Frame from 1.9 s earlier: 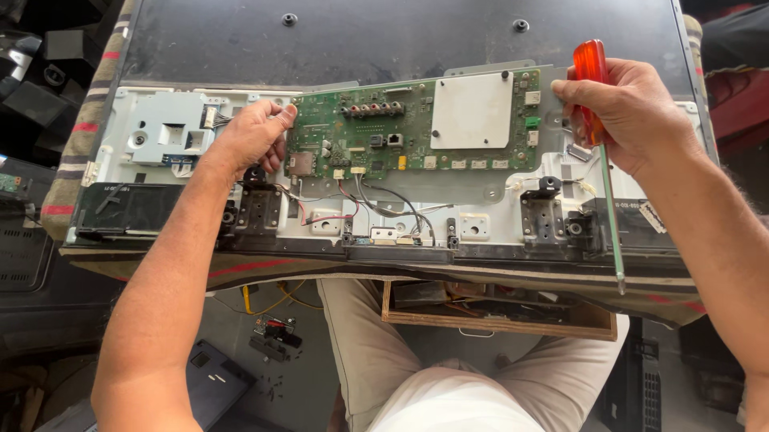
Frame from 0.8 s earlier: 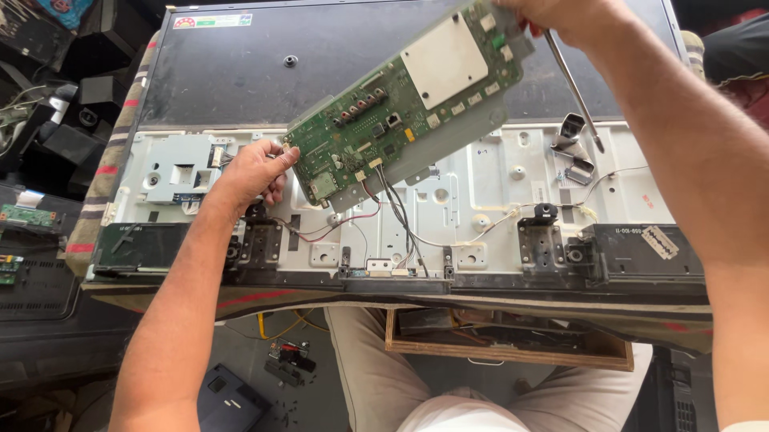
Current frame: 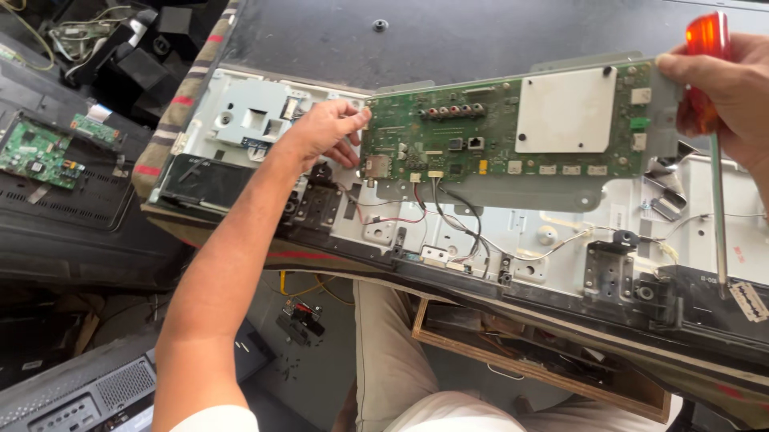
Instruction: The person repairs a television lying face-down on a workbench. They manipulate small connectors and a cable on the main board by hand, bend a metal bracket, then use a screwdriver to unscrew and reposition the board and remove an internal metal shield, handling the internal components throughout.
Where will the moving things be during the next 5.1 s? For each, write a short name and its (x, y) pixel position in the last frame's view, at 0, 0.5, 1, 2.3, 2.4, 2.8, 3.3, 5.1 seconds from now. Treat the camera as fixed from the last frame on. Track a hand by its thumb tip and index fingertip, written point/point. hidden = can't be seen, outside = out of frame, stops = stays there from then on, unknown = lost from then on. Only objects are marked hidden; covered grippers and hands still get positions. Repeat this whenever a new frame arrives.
green main board on metal plate: (511, 132) (504, 147) (504, 143) (501, 144) (502, 144) (499, 143) (498, 144) (361, 68)
red-handled screwdriver: (715, 138) (673, 167) (675, 171) (671, 172) (672, 173) (671, 177) (672, 175) hidden
red and black wire with white plug: (415, 215) (415, 215) (442, 216) (446, 213) (446, 214) hidden hidden (409, 236)
black wire harness with white plug: (460, 216) (460, 216) (460, 216) (460, 216) (460, 216) (510, 238) (496, 226) (446, 220)
left hand: (366, 112)/(361, 125) (411, 184)/(395, 190) (433, 199)/(437, 212) (451, 198)/(450, 207) (452, 197)/(453, 207) (463, 192)/(463, 205) (462, 190)/(462, 203) (340, 172)/(332, 159)
right hand: (669, 64)/(666, 69) (645, 106)/(648, 113) (667, 115)/(671, 115) (665, 116)/(666, 116) (668, 116)/(668, 116) stops

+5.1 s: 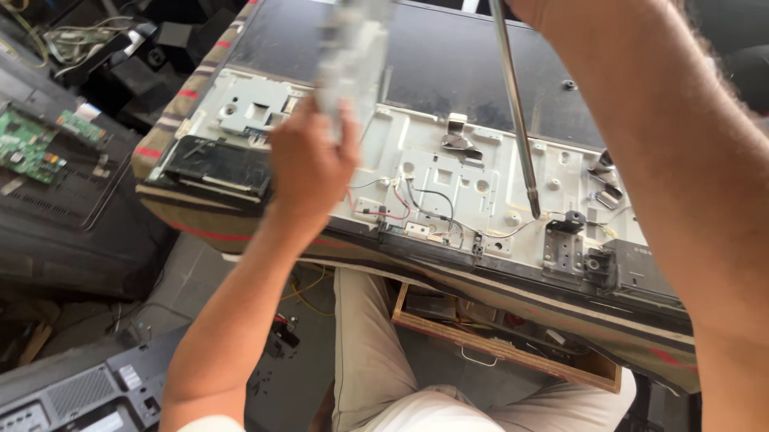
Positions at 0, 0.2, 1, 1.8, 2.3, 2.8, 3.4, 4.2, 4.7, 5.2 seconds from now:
green main board on metal plate: (354, 60) (253, 73) (236, 111) (253, 111) stops
red-handled screwdriver: hidden (568, 108) (535, 184) (545, 172) stops
folded silver-black ribbon cable: (459, 138) (459, 138) (459, 138) (459, 138) (464, 137) (465, 137) (464, 138) (464, 138) (465, 124) (478, 92)
left hand: (348, 101)/(341, 95) (246, 87)/(242, 122) (201, 119)/(207, 126) (434, 128)/(434, 126) (451, 129)/(447, 129) (449, 124)/(449, 126) (449, 125)/(448, 124) (454, 122)/(449, 123) (454, 122)/(454, 112) (477, 75)/(476, 74)

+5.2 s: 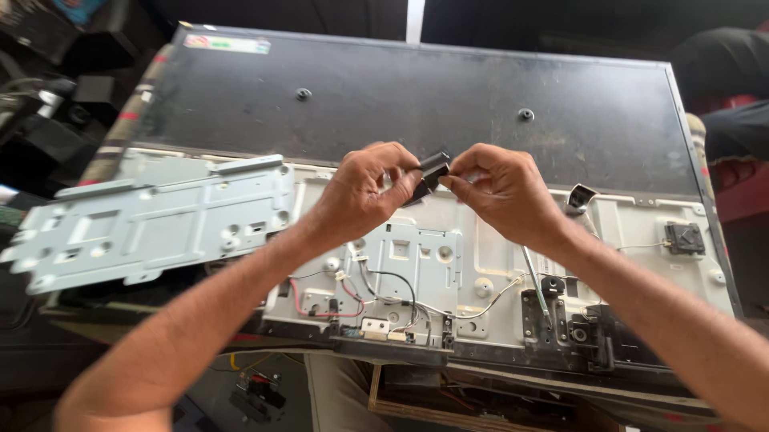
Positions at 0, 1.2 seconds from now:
folded silver-black ribbon cable: (427, 175) outside
left hand: (416, 183)/(415, 181) outside
right hand: (447, 180)/(451, 177) outside

